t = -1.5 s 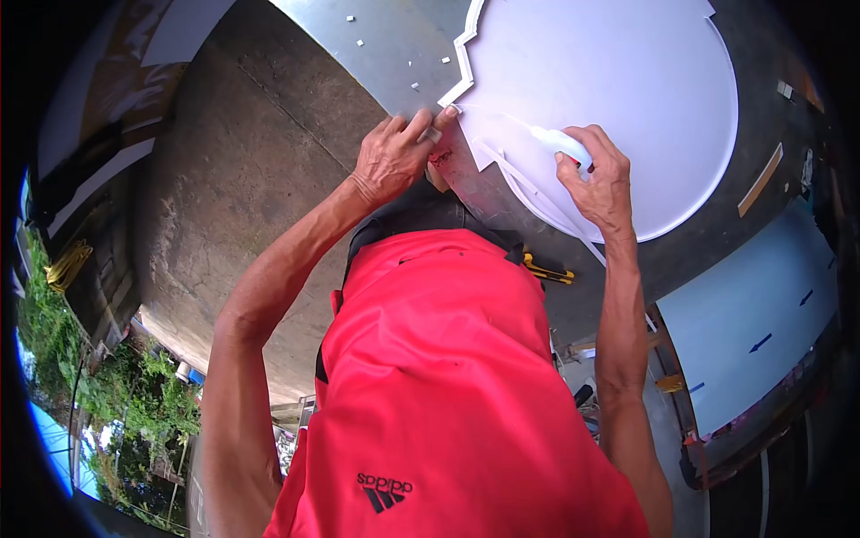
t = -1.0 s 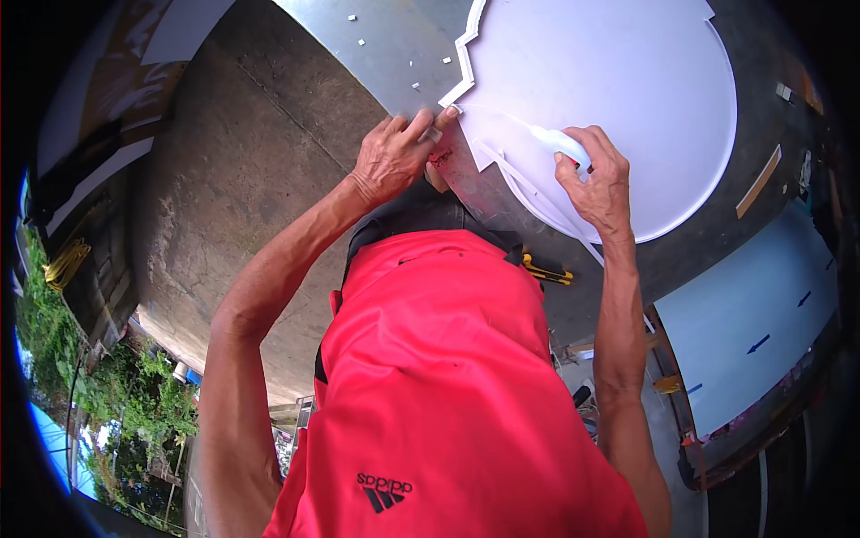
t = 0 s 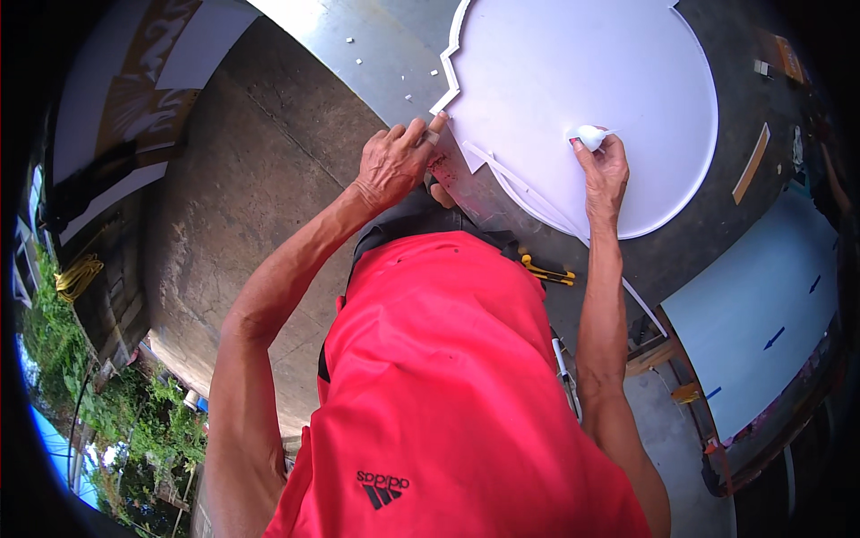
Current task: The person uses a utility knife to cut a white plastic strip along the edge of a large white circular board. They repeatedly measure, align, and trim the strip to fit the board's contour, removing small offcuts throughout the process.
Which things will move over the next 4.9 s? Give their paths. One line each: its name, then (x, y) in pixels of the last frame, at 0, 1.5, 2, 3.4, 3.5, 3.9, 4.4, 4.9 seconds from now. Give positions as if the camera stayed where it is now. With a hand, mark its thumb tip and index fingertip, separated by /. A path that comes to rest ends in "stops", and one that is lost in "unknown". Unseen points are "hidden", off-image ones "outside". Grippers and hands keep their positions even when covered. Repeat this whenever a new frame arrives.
long white plastic strip: (568, 223) (601, 262) (589, 241) (517, 271) (519, 272) (519, 276) (516, 276) (514, 283)
left hand: (426, 152)/(443, 116) outside (467, 525)/(480, 487) (470, 135)/(459, 130) stops
right hand: (576, 142)/(588, 129) (586, 243)/(594, 229) (594, 254)/(597, 238) (520, 268)/(523, 257) (521, 268)/(524, 256) (519, 266)/(525, 260) (518, 267)/(522, 262) (548, 271)/(562, 261)

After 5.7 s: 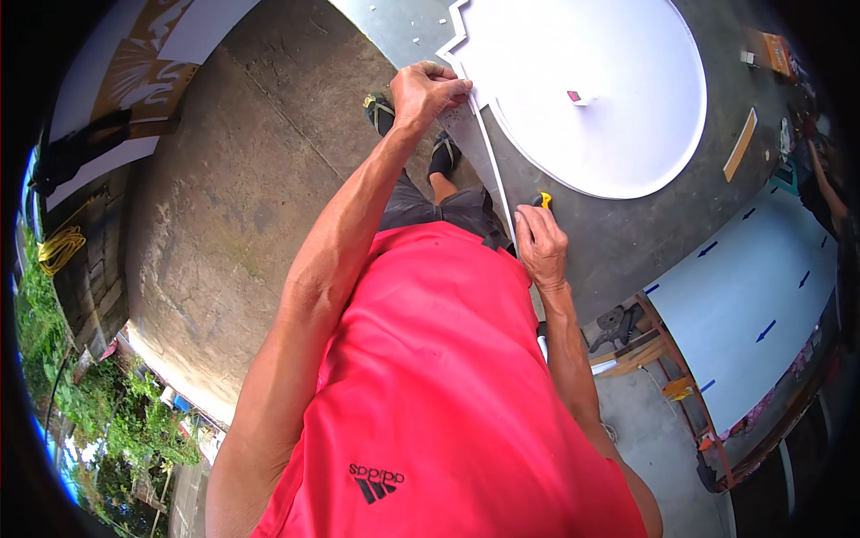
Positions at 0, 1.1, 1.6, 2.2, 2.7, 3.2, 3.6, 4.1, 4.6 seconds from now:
right hand: (520, 217)/(523, 206) (496, 157)/(494, 137) (499, 156)/(495, 136) (496, 158)/(495, 137) (493, 156)/(494, 138) stops

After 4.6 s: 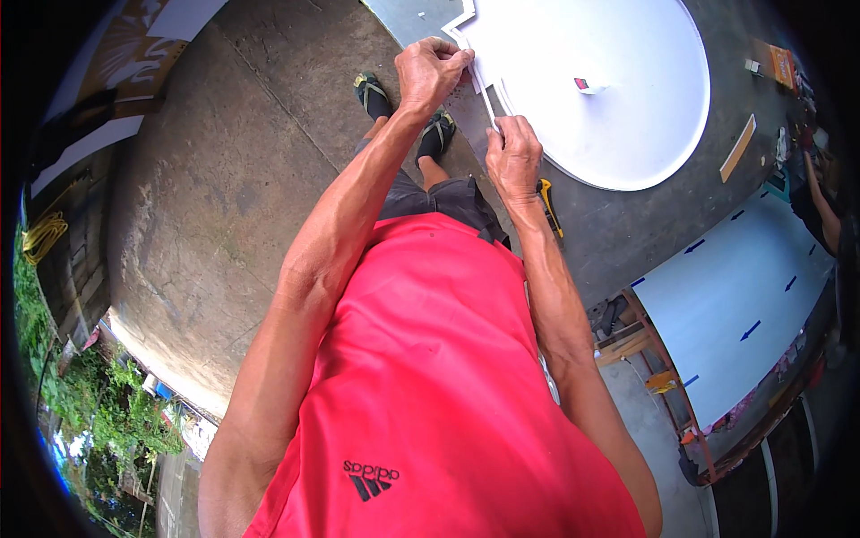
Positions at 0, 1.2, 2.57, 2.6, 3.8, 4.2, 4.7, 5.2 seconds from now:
long white plastic strip: (512, 213) (513, 217) (513, 203) (513, 204) (478, 168) (471, 166) (315, 90) (317, 118)
yellow and black utility knife: (551, 210) (551, 210) (589, 178) (590, 178) (557, 217) (570, 238) (575, 288) (511, 253)
left hand: (472, 53)/(459, 54) (468, 52)/(459, 54) (465, 51)/(456, 52) (464, 51)/(454, 51) (484, 56)/(483, 49) (497, 67)/(502, 56) (605, 70)/(603, 69) (481, 176)/(476, 167)
right hand: (494, 133)/(498, 125) (494, 132)/(498, 124) (612, 204)/(618, 185) (612, 207)/(619, 187) (545, 235)/(547, 209) (555, 246)/(559, 230) (559, 292)/(566, 277) (498, 257)/(508, 254)

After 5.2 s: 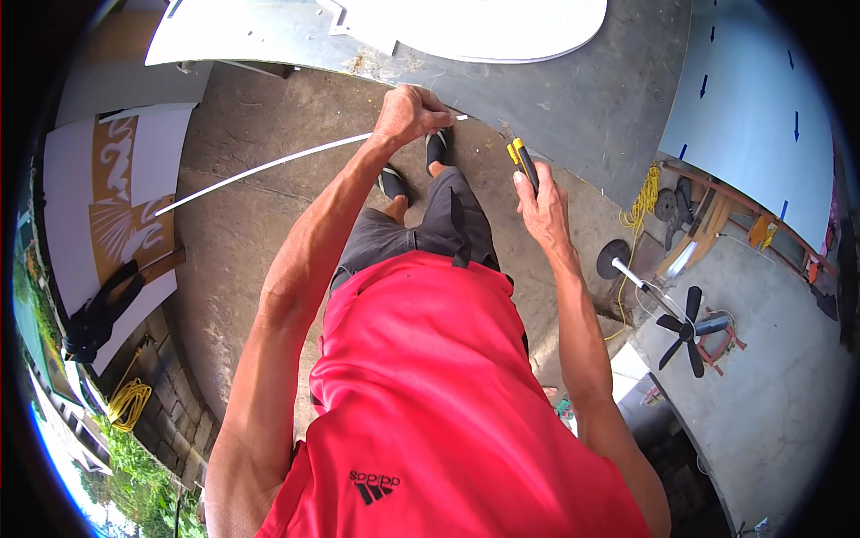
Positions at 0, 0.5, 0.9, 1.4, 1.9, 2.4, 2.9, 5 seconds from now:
long white plastic strip: (288, 159) (305, 216) (300, 213) (303, 208) (306, 209) (305, 208) (306, 208) (201, 10)
yellow and black utility knife: (525, 164) (513, 127) (506, 125) (504, 123) (505, 123) (503, 125) (503, 125) (616, 103)
right hand: (517, 176)/(527, 169) (516, 140)/(524, 132) (510, 137)/(517, 127) (510, 137)/(517, 128) (508, 137)/(517, 129) (507, 138)/(517, 130) (506, 141)/(519, 136) (403, 79)/(380, 40)

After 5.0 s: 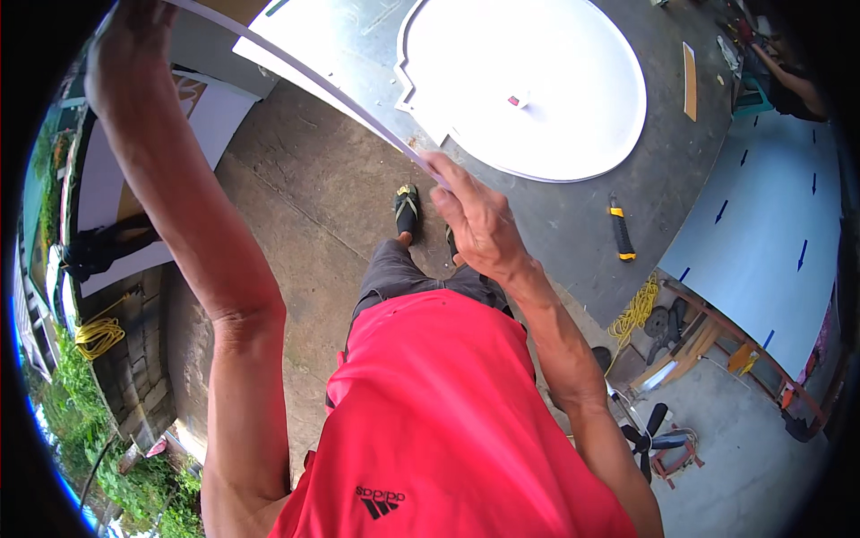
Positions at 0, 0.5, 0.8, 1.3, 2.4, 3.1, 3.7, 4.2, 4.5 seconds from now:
long white plastic strip: (302, 69) (514, 245) (511, 219) (513, 218) (496, 226) (496, 220) stops
right hand: (439, 193)/(431, 157) (519, 253)/(518, 238) (518, 227)/(514, 214) (519, 226)/(514, 210) (456, 156)/(452, 144) stops

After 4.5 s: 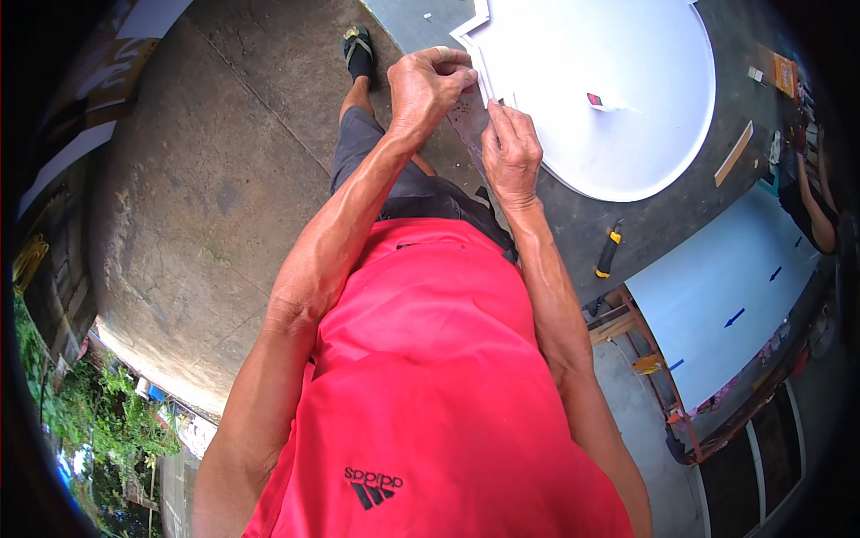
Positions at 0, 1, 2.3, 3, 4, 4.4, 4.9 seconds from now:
yellow and black utility knife: (609, 250) (609, 250) (606, 243) (457, 141) (473, 128) (467, 124) (466, 123)
right hand: (497, 123)/(493, 102) (492, 126)/(491, 103) (596, 243)/(614, 243) (436, 138)/(439, 143) (452, 125)/(456, 140) (441, 120)/(449, 133) (435, 121)/(452, 130)

